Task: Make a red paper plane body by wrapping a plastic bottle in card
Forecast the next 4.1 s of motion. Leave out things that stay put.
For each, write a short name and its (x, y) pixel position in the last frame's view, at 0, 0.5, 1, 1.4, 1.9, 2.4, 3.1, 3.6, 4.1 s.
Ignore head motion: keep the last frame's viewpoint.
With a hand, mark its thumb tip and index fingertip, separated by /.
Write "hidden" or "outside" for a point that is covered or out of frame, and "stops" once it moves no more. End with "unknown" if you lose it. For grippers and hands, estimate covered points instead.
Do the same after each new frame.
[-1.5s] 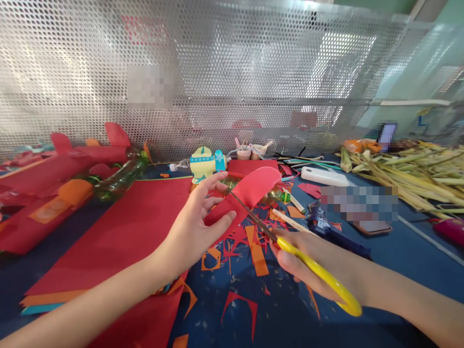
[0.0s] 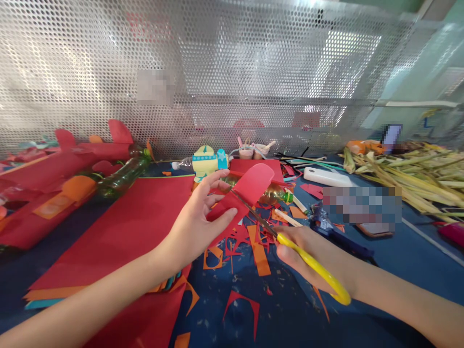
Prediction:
scissors with yellow and red handles: (285, 242) (283, 241) (282, 243) (282, 245) (281, 250) (280, 250) (283, 228) (271, 239) (281, 255)
rounded red card piece: (254, 184) (246, 192) (239, 201) (236, 203) (238, 212) (241, 216) (229, 219) (235, 224) (267, 246)
rounded red card piece: (227, 211) (226, 212) (222, 224) (219, 227) (216, 235) (218, 243) (204, 240) (199, 248) hidden
left hand: (233, 208)/(229, 174) (234, 208)/(229, 175) (236, 211)/(227, 180) (233, 210)/(234, 183) (232, 217)/(235, 201) (235, 221)/(239, 204) (223, 222)/(226, 216) (223, 233)/(229, 224) unknown
right hand: (272, 247)/(290, 256) (269, 247)/(289, 254) (264, 253)/(283, 255) (264, 261)/(284, 258) (271, 267)/(286, 264) (273, 262)/(285, 264) (272, 230)/(287, 231) (272, 237)/(279, 237) (259, 256)/(253, 227)

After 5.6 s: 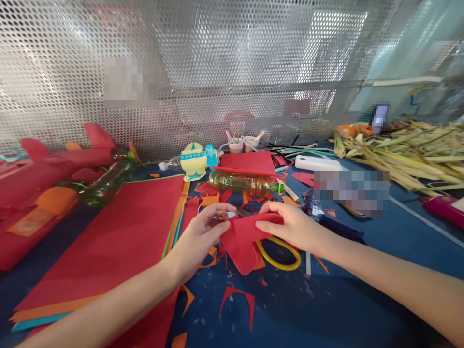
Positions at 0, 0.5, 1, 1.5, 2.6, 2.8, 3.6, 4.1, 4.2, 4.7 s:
rounded red card piece: (260, 227) (258, 222) (255, 224) (251, 243) (260, 215) (255, 232) (267, 200) (263, 205) (267, 194) (250, 204)
rounded red card piece: (240, 250) (235, 237) (225, 217) (227, 224) (237, 227) (233, 214) (269, 207) (265, 210) (269, 199) (251, 206)
left hand: (235, 221)/(235, 213) (229, 211)/(228, 207) (221, 204)/(217, 199) (228, 208)/(227, 207) (239, 215)/(233, 207) (239, 214)/(240, 211) (243, 224)/(240, 213) (242, 231)/(242, 237) (237, 227)/(237, 230) (218, 209)/(216, 213)
right hand: (257, 225)/(260, 226) (260, 218)/(259, 218) (259, 222)/(258, 224) (251, 238)/(259, 232) (260, 205)/(272, 210) (254, 219)/(266, 225) (268, 197)/(269, 197) (267, 200)/(268, 199) (273, 192)/(272, 191) (260, 200)/(251, 194)

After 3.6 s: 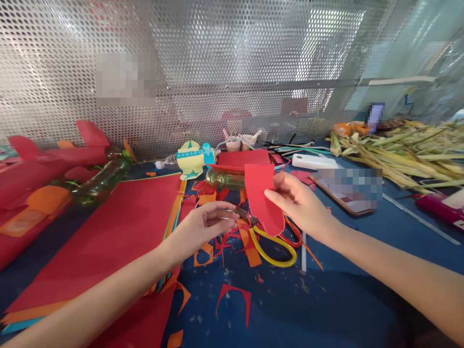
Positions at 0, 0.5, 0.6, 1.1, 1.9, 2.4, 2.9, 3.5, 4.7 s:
rounded red card piece: (263, 198) (259, 204) (263, 192) (247, 203) stops
rounded red card piece: (265, 205) (261, 209) (265, 197) (248, 205) (245, 204) (245, 204) (245, 204) (245, 204) hidden
large red card sheet: (242, 159) (242, 159) (242, 159) (242, 159) (242, 159) (242, 159) (242, 159) (242, 159) (242, 209)
left hand: (239, 223)/(237, 212) (239, 230)/(238, 235) (234, 225)/(234, 229) (214, 208)/(213, 212) (210, 218)/(207, 220) (207, 195)/(205, 203) (213, 195)/(212, 188) (209, 178)/(207, 173) (209, 266)/(219, 261)
right hand: (264, 195)/(266, 195) (264, 198)/(265, 197) (269, 190)/(269, 190) (257, 199)/(248, 193) (252, 224)/(248, 223) (249, 227)/(243, 228) (249, 228)/(244, 230) (250, 231)/(246, 234) (243, 286)/(238, 266)

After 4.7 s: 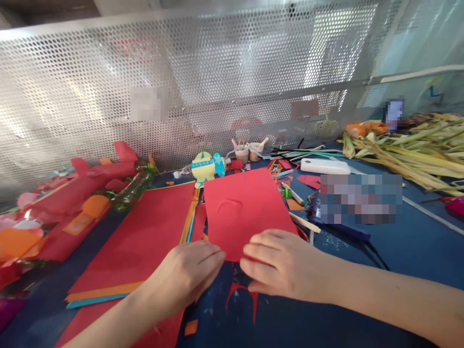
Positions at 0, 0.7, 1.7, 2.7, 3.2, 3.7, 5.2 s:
rounded red card piece: (251, 207) (251, 207) (251, 207) (251, 207) (260, 208) (259, 197) (272, 199)
rounded red card piece: hidden hidden hidden hidden (262, 211) (260, 200) (273, 200)
large red card sheet: (246, 213) (241, 225) (221, 209) (221, 259) (212, 253) (203, 248) (196, 203)
green plastic bottle: (285, 192) (285, 192) (285, 192) (250, 180) stops
left hand: (219, 262)/(228, 259) (215, 202)/(216, 205) (180, 167)/(218, 179) (203, 221)/(205, 217) unknown
right hand: (248, 282)/(244, 264) (271, 242)/(246, 235) (273, 224)/(248, 220) (267, 199)/(264, 199) (256, 206)/(256, 201) (262, 199)/(256, 190) (249, 181)/(249, 167)

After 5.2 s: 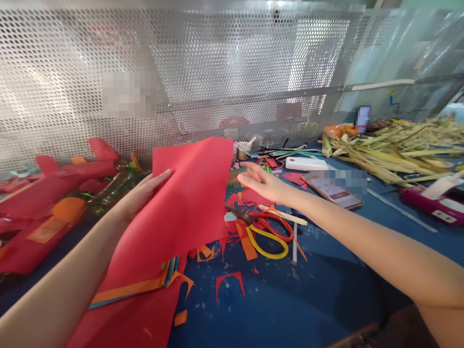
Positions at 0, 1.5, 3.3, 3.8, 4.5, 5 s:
large red card sheet: (185, 203) (239, 241) (260, 260) (259, 248) stops
left hand: (180, 173)/(186, 176) (210, 292)/(219, 285) unknown
right hand: (238, 179)/(238, 165) (288, 271)/(274, 274) (321, 302)/(320, 295) (315, 270)/(320, 274) (317, 271)/(324, 276) (317, 268)/(321, 274)

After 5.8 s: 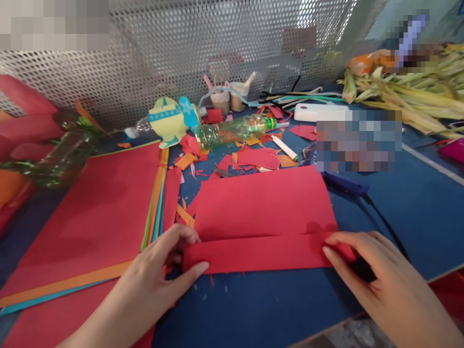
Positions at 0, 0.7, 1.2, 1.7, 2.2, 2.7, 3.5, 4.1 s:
left hand: (202, 261)/(191, 248) (190, 269)/(210, 262) (183, 284)/(216, 274) (198, 289)/(224, 278) (200, 287)/(228, 276) (196, 285)/(227, 273) (201, 283)/(235, 274) (207, 286)/(237, 276)
right hand: (332, 251)/(329, 248) (333, 253)/(326, 247) (334, 253)/(323, 243) (336, 252)/(326, 245) (335, 250)/(330, 247) (336, 248)/(338, 234) (333, 245)/(335, 229) (335, 248)/(334, 235)

